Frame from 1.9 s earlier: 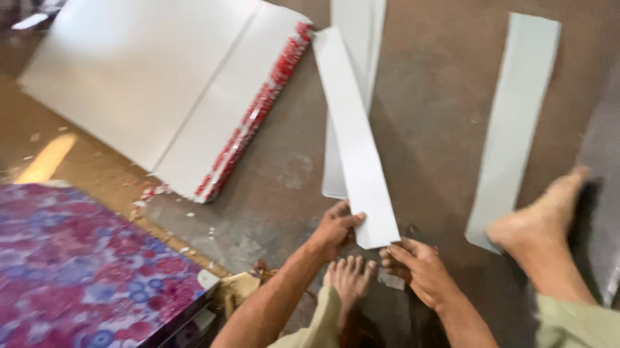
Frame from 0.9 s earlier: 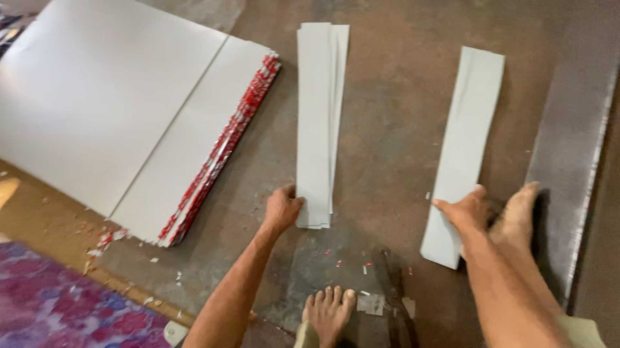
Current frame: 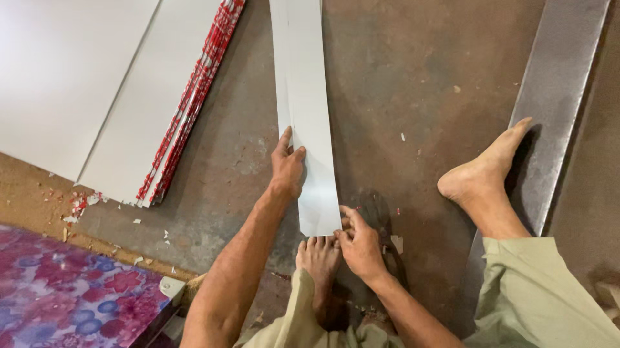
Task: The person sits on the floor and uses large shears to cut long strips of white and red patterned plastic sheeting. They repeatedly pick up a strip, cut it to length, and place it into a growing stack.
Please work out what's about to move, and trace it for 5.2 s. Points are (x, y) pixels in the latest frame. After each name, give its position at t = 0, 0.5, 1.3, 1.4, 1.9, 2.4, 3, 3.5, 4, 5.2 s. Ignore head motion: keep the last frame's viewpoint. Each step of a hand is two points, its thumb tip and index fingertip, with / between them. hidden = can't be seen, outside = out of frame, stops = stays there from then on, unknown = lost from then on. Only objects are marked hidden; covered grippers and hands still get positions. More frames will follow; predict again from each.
white-backed red patterned strip: (306, 97) (307, 115) (310, 120) (312, 124) (314, 125) (313, 128) (313, 119) (318, 106) (324, 89) (328, 97)
large dark metal shears: (387, 242) (387, 242) (403, 253) (412, 252) (413, 242) (413, 242) (413, 242) (412, 252) (413, 258) (394, 234)
small metal template piece: hidden hidden (383, 243) (383, 243) (375, 222) (353, 221) (374, 238) (386, 248) (386, 248) hidden
left hand: (305, 147)/(292, 125) (319, 169)/(309, 153) (332, 216)/(335, 207) (332, 216)/(336, 207) (332, 216)/(335, 209) (335, 216)/(338, 210) (336, 205)/(336, 196) (346, 192)/(350, 189) (364, 183)/(365, 179) (374, 189)/(373, 178)
right hand: (335, 227)/(340, 202) (347, 232)/(349, 201) (393, 250)/(410, 225) (397, 246)/(407, 224) (376, 228)/(372, 219) (360, 221)/(360, 212) (354, 238)/(351, 234) (402, 283)/(426, 269) (403, 306)/(405, 298) (392, 283)/(388, 280)

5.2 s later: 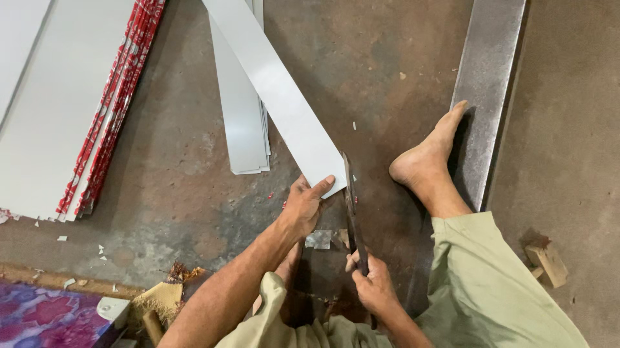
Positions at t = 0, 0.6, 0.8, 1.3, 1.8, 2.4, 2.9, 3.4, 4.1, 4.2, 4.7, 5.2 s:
white-backed red patterned strip: (271, 85) (271, 88) (268, 92) (237, 111) (244, 118) (241, 117) (238, 115) (237, 115) (246, 88) (237, 79) (239, 102) (238, 56)
large dark metal shears: (354, 222) (353, 222) (349, 225) (332, 229) (312, 220) (309, 219) (299, 219) (306, 221) (355, 215) (363, 214) stops
left hand: (331, 179)/(330, 169) (328, 178)/(327, 170) (306, 173)/(304, 166) (237, 199)/(241, 190) (243, 198)/(247, 189) (241, 199)/(246, 189) (238, 199)/(242, 193) (240, 193)/(243, 190) (269, 173)/(268, 163) (254, 166)/(253, 156) (257, 203)/(252, 195) (233, 158)/(232, 140)
right hand: (355, 271)/(352, 268) (358, 269)/(353, 266) (353, 276)/(353, 274) (381, 248)/(352, 239) (367, 228)/(336, 218) (362, 226)/(340, 219) (338, 225)/(345, 223) (354, 227)/(349, 224) (343, 201)/(342, 193) (329, 177)/(326, 170) (275, 160)/(270, 156) (259, 132)/(271, 124)

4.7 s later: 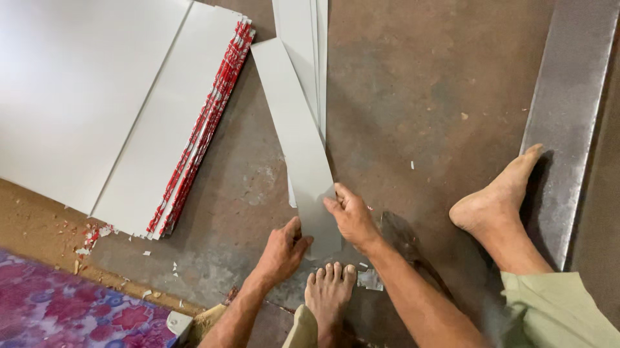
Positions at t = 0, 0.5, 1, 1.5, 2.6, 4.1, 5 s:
white-backed red patterned strip: (299, 140) (300, 98) (301, 100) hidden hidden hidden hidden
stack of white and red strips: (311, 77) (311, 77) (305, 100) (285, 181) (365, 88) (353, 130) (353, 130)
large dark metal shears: (415, 253) (415, 253) (415, 253) (415, 253) (415, 253) (415, 253) (424, 263)
left hand: (309, 235)/(304, 227) (289, 189)/(289, 173) (288, 192)/(289, 181) (256, 141)/(261, 132) (307, 164)/(311, 159) (311, 253)/(298, 215) (313, 245)/(314, 240)
right hand: (328, 195)/(323, 190) (314, 167)/(326, 159) (313, 170)/(317, 173) (308, 209)/(295, 200) (359, 167)/(356, 159) (336, 242)/(337, 222) (433, 309)/(451, 275)

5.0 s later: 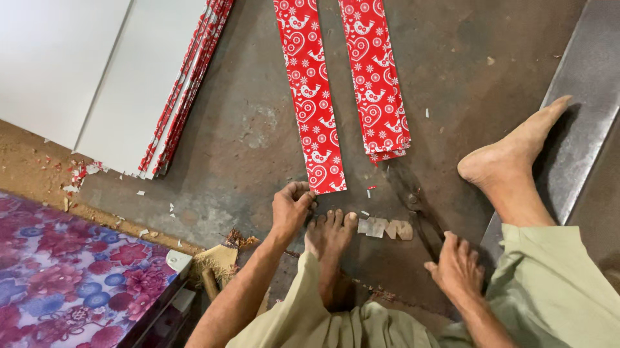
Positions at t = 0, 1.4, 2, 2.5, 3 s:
large dark metal shears: (422, 215) (372, 221) (370, 213) (412, 247) (412, 247)
white-backed red patterned strip: (309, 87) (311, 74) stops
left hand: (312, 193)/(313, 188) (317, 186)/(306, 185) (315, 189)/(305, 192) (228, 185)/(229, 185) (352, 151)/(351, 142)
right hand: (423, 257)/(444, 227) (407, 251)/(409, 245) (397, 233)/(409, 242) (432, 229)/(432, 227) (398, 144)/(396, 139)

